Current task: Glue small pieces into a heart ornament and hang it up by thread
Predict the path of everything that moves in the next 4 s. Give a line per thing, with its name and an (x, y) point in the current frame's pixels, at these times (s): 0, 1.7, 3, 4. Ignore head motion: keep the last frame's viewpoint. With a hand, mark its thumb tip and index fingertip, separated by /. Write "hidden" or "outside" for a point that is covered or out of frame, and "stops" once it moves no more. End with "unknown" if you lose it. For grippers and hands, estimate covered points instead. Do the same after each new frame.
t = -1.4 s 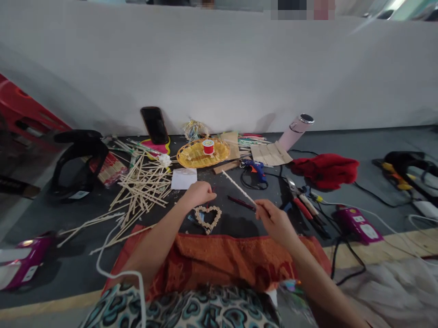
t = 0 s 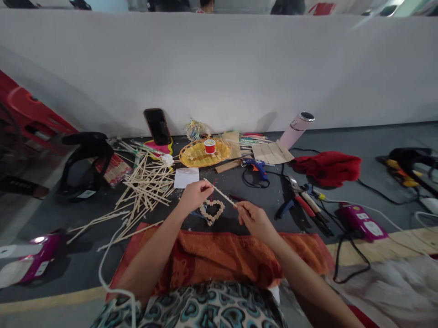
wooden heart ornament with red thread and blue tassel: (211, 211) (224, 94) (209, 53) (210, 58)
thin wooden stick: (224, 196) (244, 68) outside outside
right hand: (239, 207)/(234, 209) (259, 71)/(252, 86) outside outside

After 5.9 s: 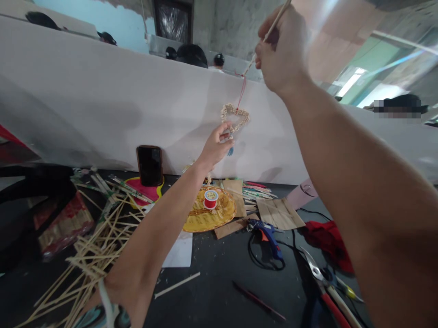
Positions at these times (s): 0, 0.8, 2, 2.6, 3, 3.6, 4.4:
thin wooden stick: (267, 36) (268, 42) (272, 37) (254, 40) (255, 40) (261, 50) (237, 98)
left hand: (235, 141)/(235, 123) (235, 143)/(233, 127) (237, 134)/(237, 113) (235, 132)/(234, 114) (233, 137)/(232, 120) (232, 144)/(230, 128) (232, 143)/(229, 128)
right hand: (262, 55)/(259, 36) (255, 66)/(251, 57) (267, 47)/(265, 42) (248, 60)/(249, 61) (248, 59)/(249, 59) (248, 72)/(253, 66) (240, 101)/(241, 87)

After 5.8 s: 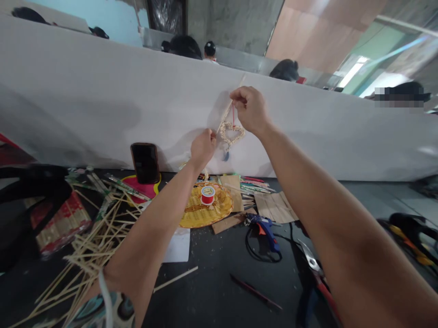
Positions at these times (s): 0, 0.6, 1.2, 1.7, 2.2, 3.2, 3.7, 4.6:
wooden heart ornament with red thread and blue tassel: (231, 134) (228, 136) (220, 144) (247, 198) (234, 281) (229, 308) (246, 326) (244, 317)
thin wooden stick: (231, 102) (227, 106) (231, 120) (248, 166) (233, 256) (284, 301) (286, 301) (270, 292)
left hand: (213, 139)/(215, 138) (212, 139)/(211, 140) (212, 156)/(212, 155) (224, 198)/(219, 179) (241, 261)/(240, 249) (243, 272)/(240, 267) (259, 288)/(256, 282) (248, 270)/(246, 266)
right hand: (233, 99)/(229, 100) (226, 100)/(228, 100) (234, 110)/(235, 101) (258, 149)/(264, 136) (246, 243)/(246, 221) (268, 298)/(268, 289) (269, 295)/(269, 286) (273, 303)/(270, 301)

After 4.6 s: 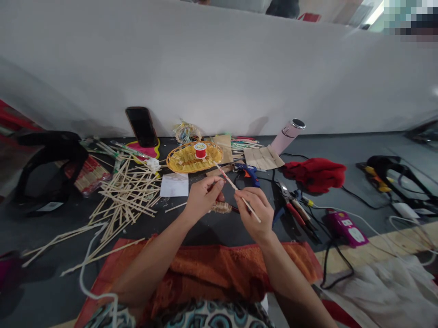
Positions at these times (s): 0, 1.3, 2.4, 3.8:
wooden heart ornament with red thread and blue tassel: (220, 206) (236, 154) (228, 61) (229, 67)
thin wooden stick: (237, 191) (256, 127) outside outside
left hand: (224, 182)/(225, 185) (225, 160)/(225, 151) (210, 194)/(216, 195) (210, 193)/(215, 196)
right hand: (240, 198)/(236, 194) (255, 132)/(253, 128) outside (243, 13)/(239, 6)

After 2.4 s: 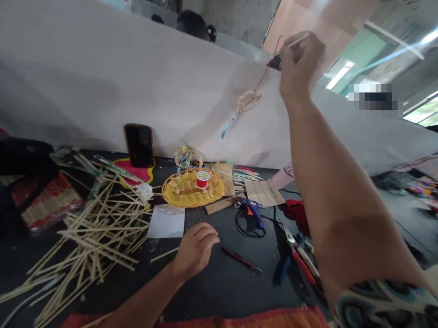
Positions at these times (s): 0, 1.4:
thin wooden stick: (287, 48) (277, 55)
right hand: (287, 49)/(282, 48) (270, 66)/(269, 60)

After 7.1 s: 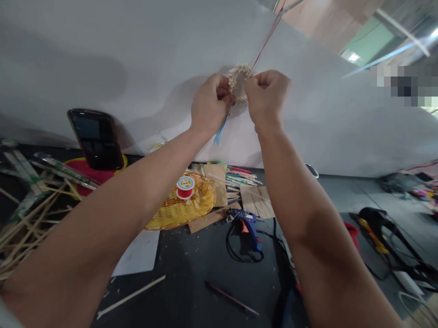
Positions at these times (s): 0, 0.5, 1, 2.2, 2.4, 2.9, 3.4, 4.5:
wooden heart ornament with red thread and blue tassel: (240, 83) (240, 84) (243, 85) (248, 88) stops
left hand: (233, 101)/(236, 89) (229, 100)/(231, 86) (226, 101)/(229, 88) (218, 108)/(219, 93) (214, 106)/(216, 88) (251, 233)/(250, 196) outside/(215, 292) outside
right hand: (249, 82)/(246, 87) (248, 81)/(248, 90) (259, 95)/(262, 81) unknown

